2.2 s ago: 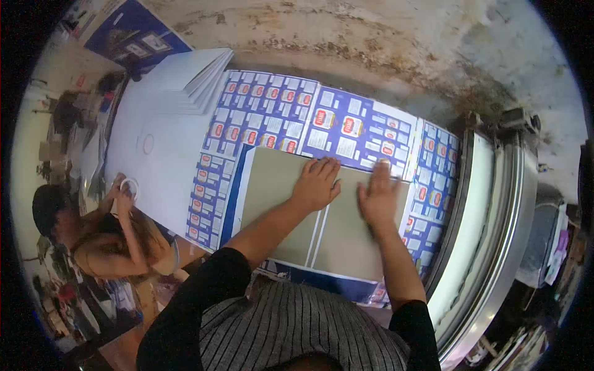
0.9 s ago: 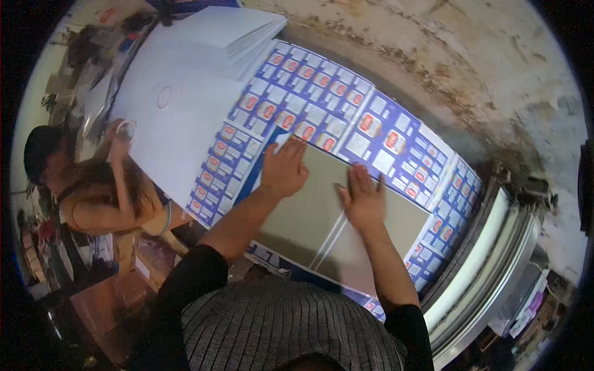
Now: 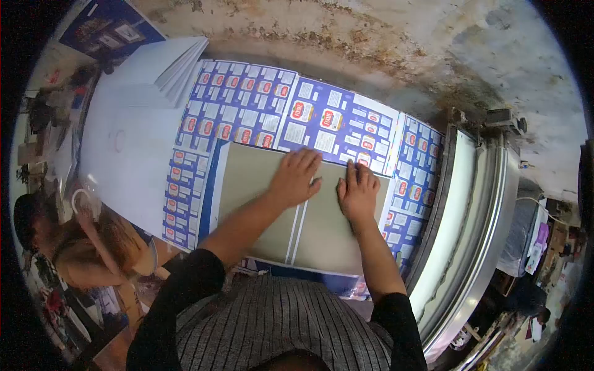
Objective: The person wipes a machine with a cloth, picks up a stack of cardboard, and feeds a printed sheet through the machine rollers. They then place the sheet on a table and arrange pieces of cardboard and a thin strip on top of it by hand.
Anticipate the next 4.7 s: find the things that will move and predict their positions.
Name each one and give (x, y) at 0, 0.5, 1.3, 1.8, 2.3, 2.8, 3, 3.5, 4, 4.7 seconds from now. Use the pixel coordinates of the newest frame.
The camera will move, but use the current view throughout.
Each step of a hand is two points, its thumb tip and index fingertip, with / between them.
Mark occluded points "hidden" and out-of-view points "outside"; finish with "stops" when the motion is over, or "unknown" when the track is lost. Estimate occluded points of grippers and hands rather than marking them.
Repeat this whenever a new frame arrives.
left hand: (313, 177)/(314, 153) (314, 177)/(315, 159) (246, 165)/(242, 144) (227, 172)/(210, 162) (229, 175)/(212, 161) (257, 174)/(251, 151) (257, 172)/(253, 147) (266, 163)/(250, 136) (235, 165)/(212, 142) (188, 183)/(170, 167)
right hand: (342, 178)/(353, 160) (328, 177)/(333, 158) (256, 167)/(259, 144) (247, 165)/(247, 149) (240, 162)/(236, 139) (308, 182)/(324, 161) (304, 182)/(321, 159) (344, 180)/(373, 163) (427, 223)/(447, 221) (415, 233)/(441, 229)

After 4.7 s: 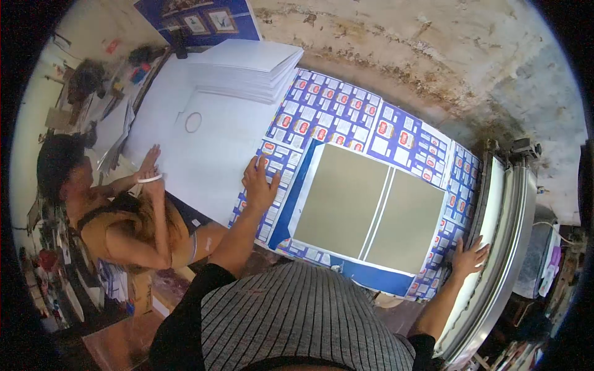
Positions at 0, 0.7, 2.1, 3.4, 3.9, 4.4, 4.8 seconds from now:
left hand: (277, 173)/(262, 154) (327, 167)/(326, 146) (324, 162)/(323, 147) (322, 163)/(323, 150) (321, 164)/(323, 149) (322, 164)/(323, 149) (330, 162)/(324, 130)
right hand: (461, 237)/(480, 234) (327, 156)/(340, 142) (330, 157)/(339, 143) (407, 179)/(414, 171) (422, 180)/(434, 180) (329, 155)/(336, 141) (341, 156)/(343, 139)

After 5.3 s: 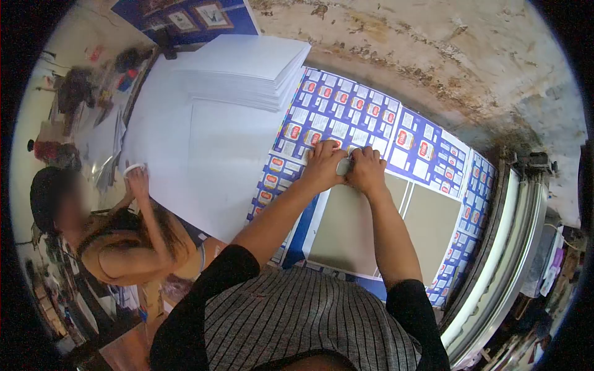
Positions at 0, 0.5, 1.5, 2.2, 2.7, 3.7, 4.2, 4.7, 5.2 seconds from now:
left hand: (343, 179)/(344, 151) (347, 184)/(352, 160) (366, 185)/(368, 164) (439, 203)/(444, 189) (430, 202)/(432, 181) (377, 187)/(372, 167) (369, 184)/(368, 164) (351, 177)/(347, 164) (349, 172)/(343, 155)
right hand: (345, 175)/(356, 153) (351, 180)/(353, 163) (414, 196)/(426, 183) (450, 202)/(456, 196) (450, 170)/(466, 157) (382, 186)/(383, 160) (442, 213)/(459, 196) (352, 180)/(351, 158) (407, 226)/(415, 201)

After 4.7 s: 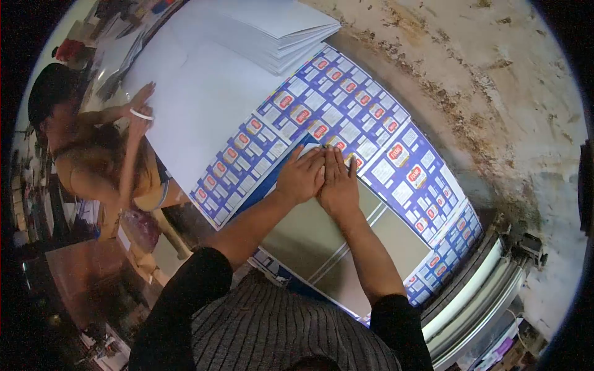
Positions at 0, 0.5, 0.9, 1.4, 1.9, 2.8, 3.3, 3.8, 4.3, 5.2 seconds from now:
left hand: (322, 168)/(324, 153) (323, 163)/(324, 143) (244, 191)/(244, 172) (282, 278)/(293, 264) (320, 297)/(337, 283) (338, 303)/(351, 294) (342, 308)/(352, 296) (341, 303)/(348, 297) (341, 302)/(352, 290) (307, 278)/(324, 241)
right hand: (323, 172)/(331, 149) (361, 246)/(381, 224) (251, 268)/(253, 245) (326, 318)/(348, 323) (342, 316)/(355, 307) (354, 305)/(367, 298) (360, 323)/(374, 315) (362, 321)/(372, 314) (368, 295)/(381, 287) (350, 281)/(367, 268)

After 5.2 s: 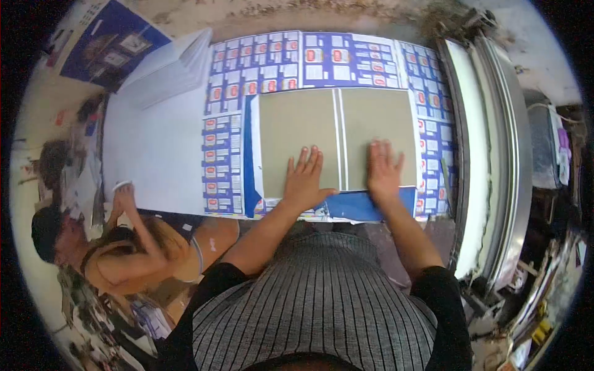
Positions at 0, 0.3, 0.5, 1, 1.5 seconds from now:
left hand: (336, 191)/(320, 149) (335, 189)/(318, 150) (335, 191)/(318, 151) (323, 191)/(306, 150) unknown
right hand: (370, 163)/(371, 140) (354, 167)/(362, 142) (393, 157)/(402, 134) (336, 162)/(343, 140) (295, 173)/(302, 147)

